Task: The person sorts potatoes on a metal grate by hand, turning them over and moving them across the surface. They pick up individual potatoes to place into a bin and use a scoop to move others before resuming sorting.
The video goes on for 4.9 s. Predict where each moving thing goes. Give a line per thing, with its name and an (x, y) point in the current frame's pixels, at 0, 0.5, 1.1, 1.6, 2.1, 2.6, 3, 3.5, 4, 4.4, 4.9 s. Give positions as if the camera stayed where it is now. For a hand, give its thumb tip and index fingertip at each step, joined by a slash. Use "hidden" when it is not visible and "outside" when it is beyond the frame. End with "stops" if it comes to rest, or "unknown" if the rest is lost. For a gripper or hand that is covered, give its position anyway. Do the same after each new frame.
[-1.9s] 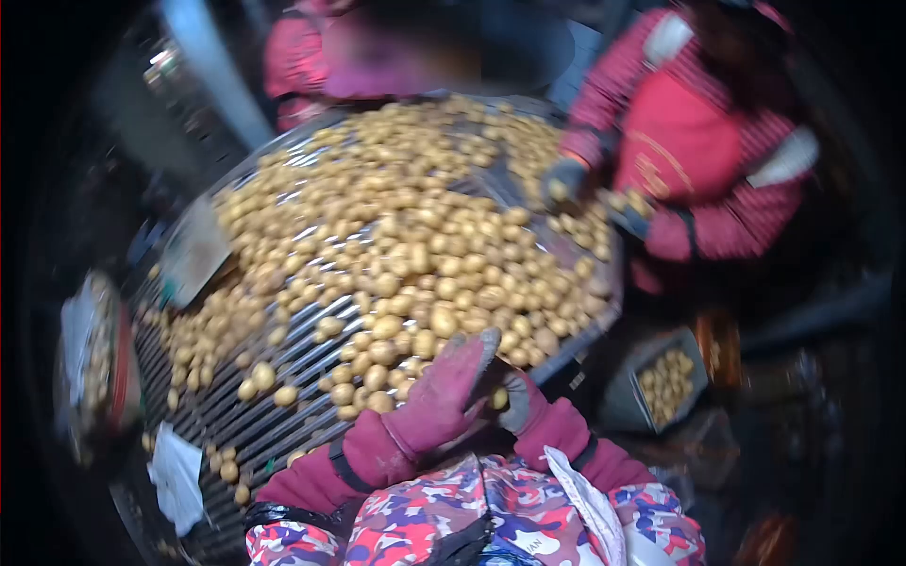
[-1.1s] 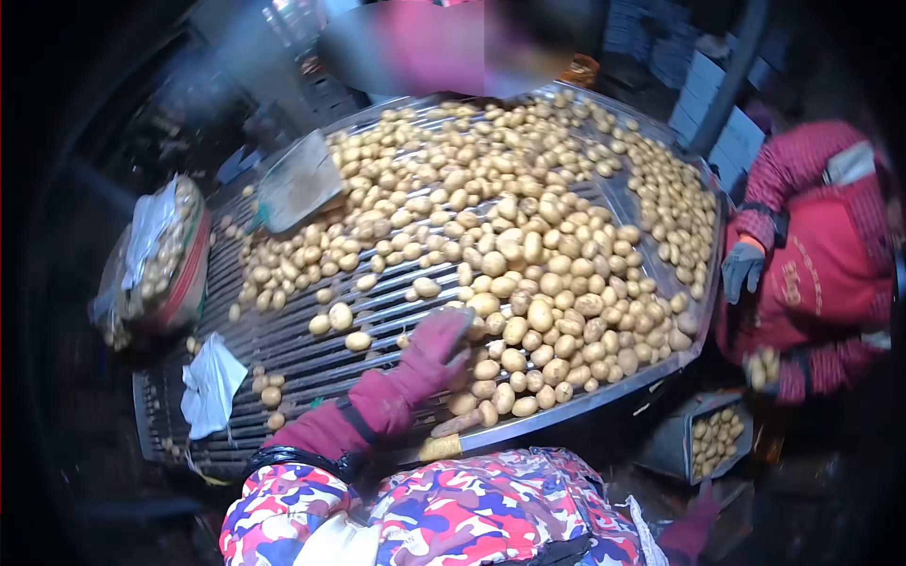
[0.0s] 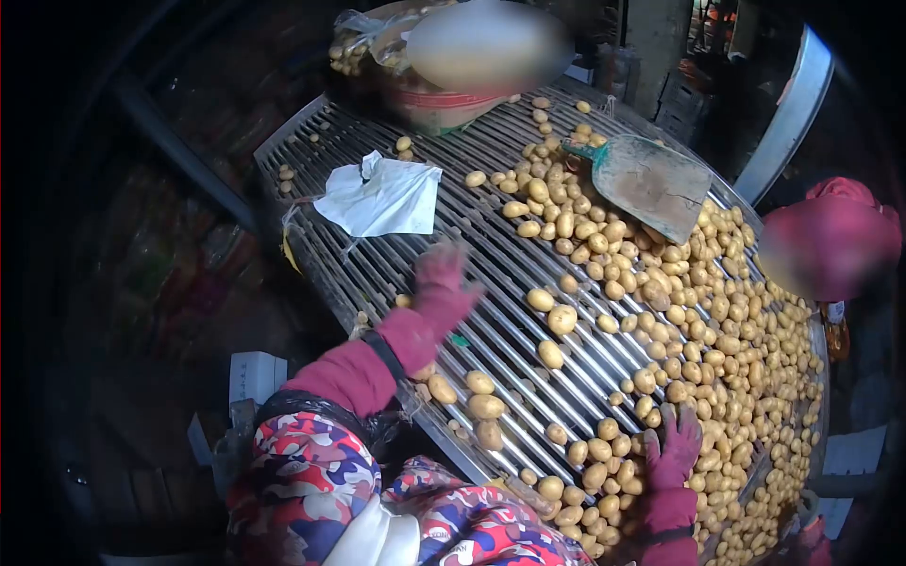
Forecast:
pile of potatoes: (687, 375) (687, 375) (687, 375) (677, 362) (687, 375) (676, 377) (663, 369) (662, 379) (663, 394) (672, 392) (672, 392)
handful of large potatoes: hidden hidden hidden hidden hidden hidden hidden hidden hidden (639, 500) (622, 521)
left hand: (480, 289)/(468, 244) (465, 269)/(465, 237) (515, 174)/(493, 155) (624, 240)/(623, 204) (609, 422)/(646, 395) (586, 440)/(617, 397) (452, 381)/(481, 333) (542, 433)/(562, 400) (586, 423)/(604, 386) (593, 419)/(612, 390) (605, 537)/(659, 497)
right hand: (649, 435)/(667, 409) (645, 441)/(667, 411) (641, 437)/(665, 409) (642, 437)/(667, 408) (642, 441)/(685, 411) (641, 440)/(679, 409) (629, 440)/(670, 406) (652, 484)/(670, 464) (654, 489)/(677, 460) (673, 508)/(661, 479) (663, 525)/(651, 486)

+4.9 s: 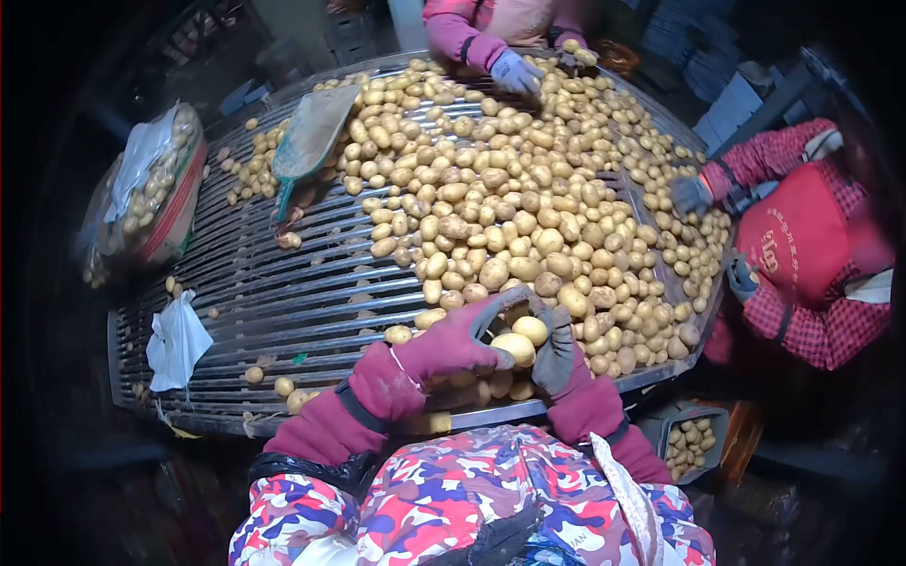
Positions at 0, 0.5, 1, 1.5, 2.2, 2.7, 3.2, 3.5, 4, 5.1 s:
handful of large potatoes: (520, 342) (593, 374) (684, 450) hidden hidden hidden hidden hidden hidden hidden
round brownish potato: hidden hidden hidden hidden hidden (492, 271) (604, 311) (632, 356) (632, 461) hidden
left hand: (510, 369)/(524, 293) (577, 389)/(602, 349) (644, 478)/(696, 452) (569, 411)/(595, 382) (436, 391)/(440, 352) (429, 402)/(431, 358) (458, 402)/(478, 356) (466, 383)/(492, 334) (478, 362)/(502, 331) (484, 364)/(505, 332)
right hand: (562, 307)/(519, 293) (622, 352)/(583, 331) (709, 463)/(698, 430) (699, 455)/(697, 437) (481, 287)/(472, 271) (493, 268)/(491, 253) (656, 313)/(615, 286) (656, 350)/(637, 326) (650, 445)/(638, 438) (682, 405)/(688, 389)

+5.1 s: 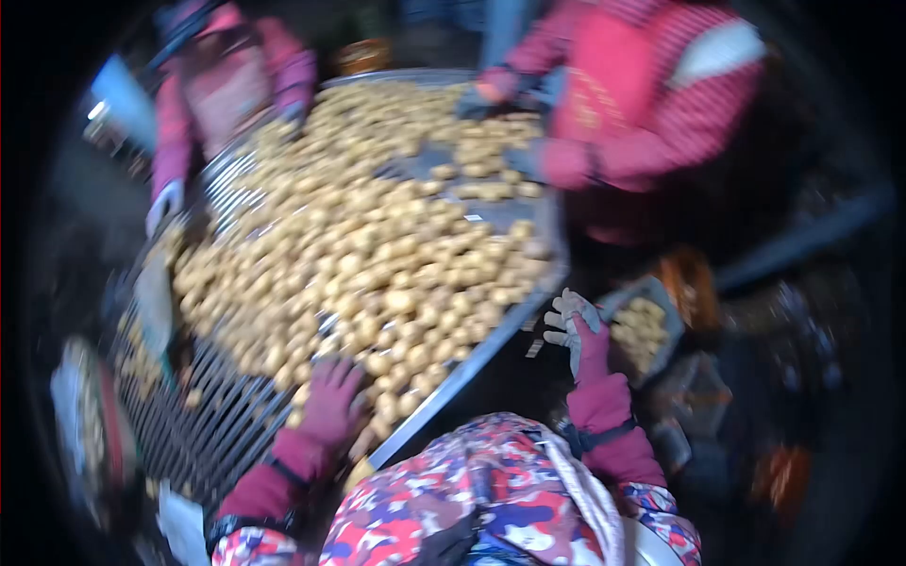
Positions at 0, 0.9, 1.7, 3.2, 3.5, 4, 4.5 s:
pile of potatoes: (354, 255) (331, 251) (309, 248) (257, 271) (281, 249) (292, 240) (311, 209)
left hand: (364, 403)/(359, 367) (354, 417)/(334, 366) (257, 337)/(240, 312) (195, 365)/(171, 365) (226, 307)/(205, 298) (309, 332)/(280, 281) (337, 281)/(332, 225)
right hand: (572, 313)/(571, 294) (407, 329)/(384, 307) (290, 299)/(270, 287) (318, 344)/(310, 344) (312, 343)/(303, 348) (372, 303)/(362, 266) (376, 243)/(361, 210)

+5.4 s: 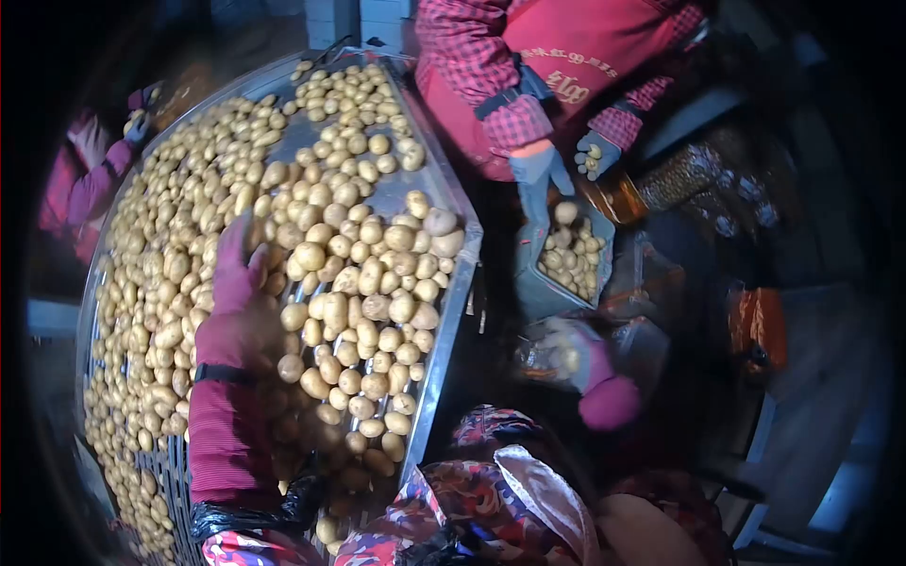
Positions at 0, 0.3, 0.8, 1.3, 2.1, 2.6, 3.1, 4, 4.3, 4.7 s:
pile of potatoes: (248, 283) (254, 272) (237, 300) (250, 312) (242, 307) stops
small yellow potato: (568, 359) (646, 378) hidden hidden hidden hidden hidden hidden hidden hidden
handful of oblong potatoes: hidden hidden hidden hidden hidden hidden (241, 243) (209, 288) (194, 316) (179, 350)
left hand: (263, 249)/(248, 213) (288, 275)/(282, 234) (322, 400)/(299, 353) (273, 431)/(234, 406) (270, 431)/(242, 410) (274, 433)/(240, 409) stops
right hand: (571, 328)/(552, 329) (647, 346)/(640, 348) (435, 284)/(419, 238) (351, 300)/(312, 276) (593, 197)/(589, 189) (333, 283)/(318, 243) (256, 248)/(233, 232) (211, 314)/(214, 298) (169, 338)/(166, 325) (179, 362)/(168, 334)

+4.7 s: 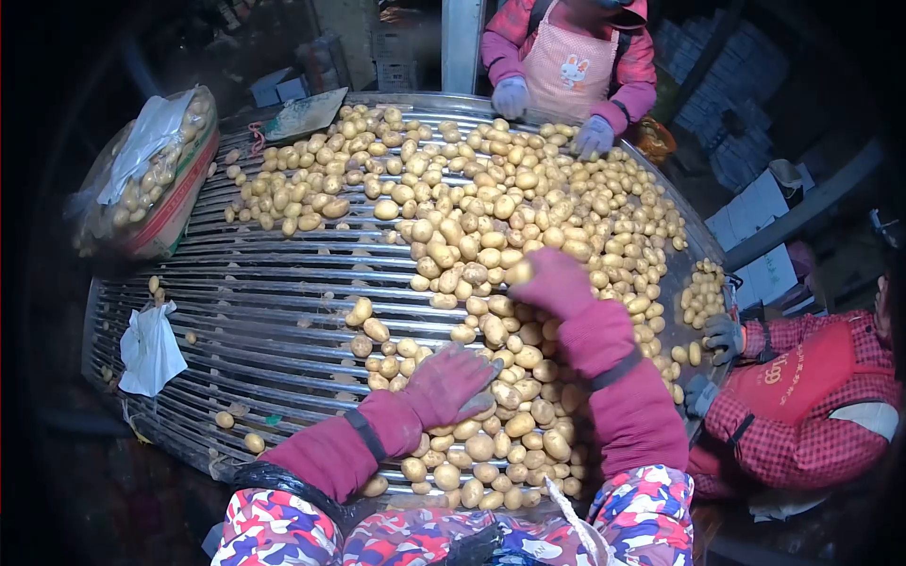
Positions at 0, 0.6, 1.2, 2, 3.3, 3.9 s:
handful of oblong potatoes: (520, 273) (514, 316) (661, 505) (637, 548) stops
left hand: (486, 404)/(496, 363) (482, 398)/(493, 366) (487, 396)/(499, 369) (478, 387)/(489, 360) (482, 388)/(495, 363) (490, 401)/(501, 373)
right hand: (520, 283)/(536, 261) (515, 332)/(513, 304) (686, 515)/(662, 474) (631, 557)/(636, 558) outside (622, 539)/(635, 536)

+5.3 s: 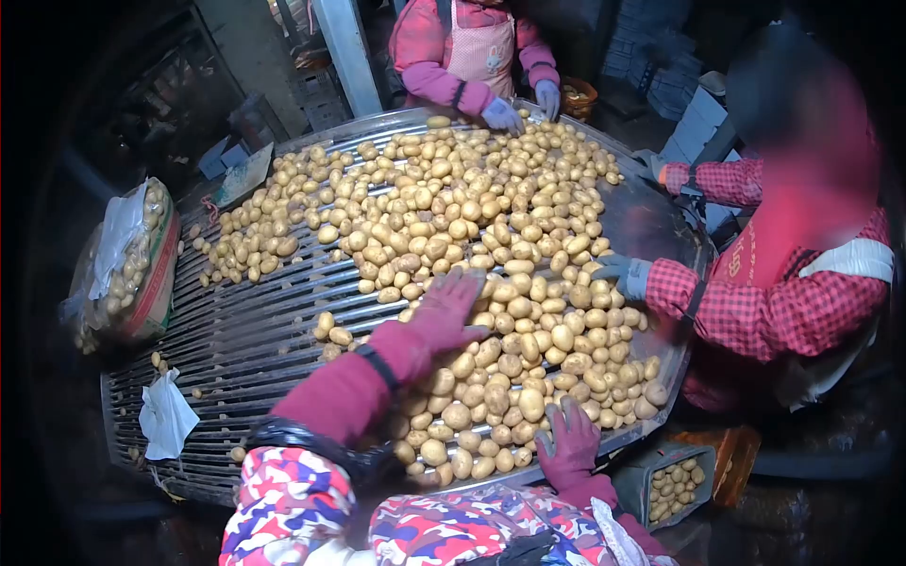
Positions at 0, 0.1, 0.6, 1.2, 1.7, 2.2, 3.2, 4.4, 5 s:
pile of potatoes: (488, 276) (491, 270) (495, 260) (483, 281) (475, 282) (482, 284) (461, 304) (509, 317) (509, 317)
pair of yellow potatoes: hidden hidden hidden hidden hidden hidden hidden (614, 490) (613, 465)
left hand: (492, 332)/(498, 286) (511, 329)/(521, 284) (478, 227)/(487, 194) (410, 273)/(405, 244) (456, 380)/(457, 346) (455, 414)/(467, 392) (377, 416)/(371, 380) (522, 476)/(546, 461) (446, 442)/(458, 399)
right hand: (539, 436)/(553, 406) (538, 437)/(553, 406) (537, 440)/(551, 410) (537, 439)/(551, 410) (538, 440)/(550, 411) (513, 401)/(509, 377) (533, 358)/(540, 327) (635, 484)/(627, 469) (618, 470)/(625, 438)

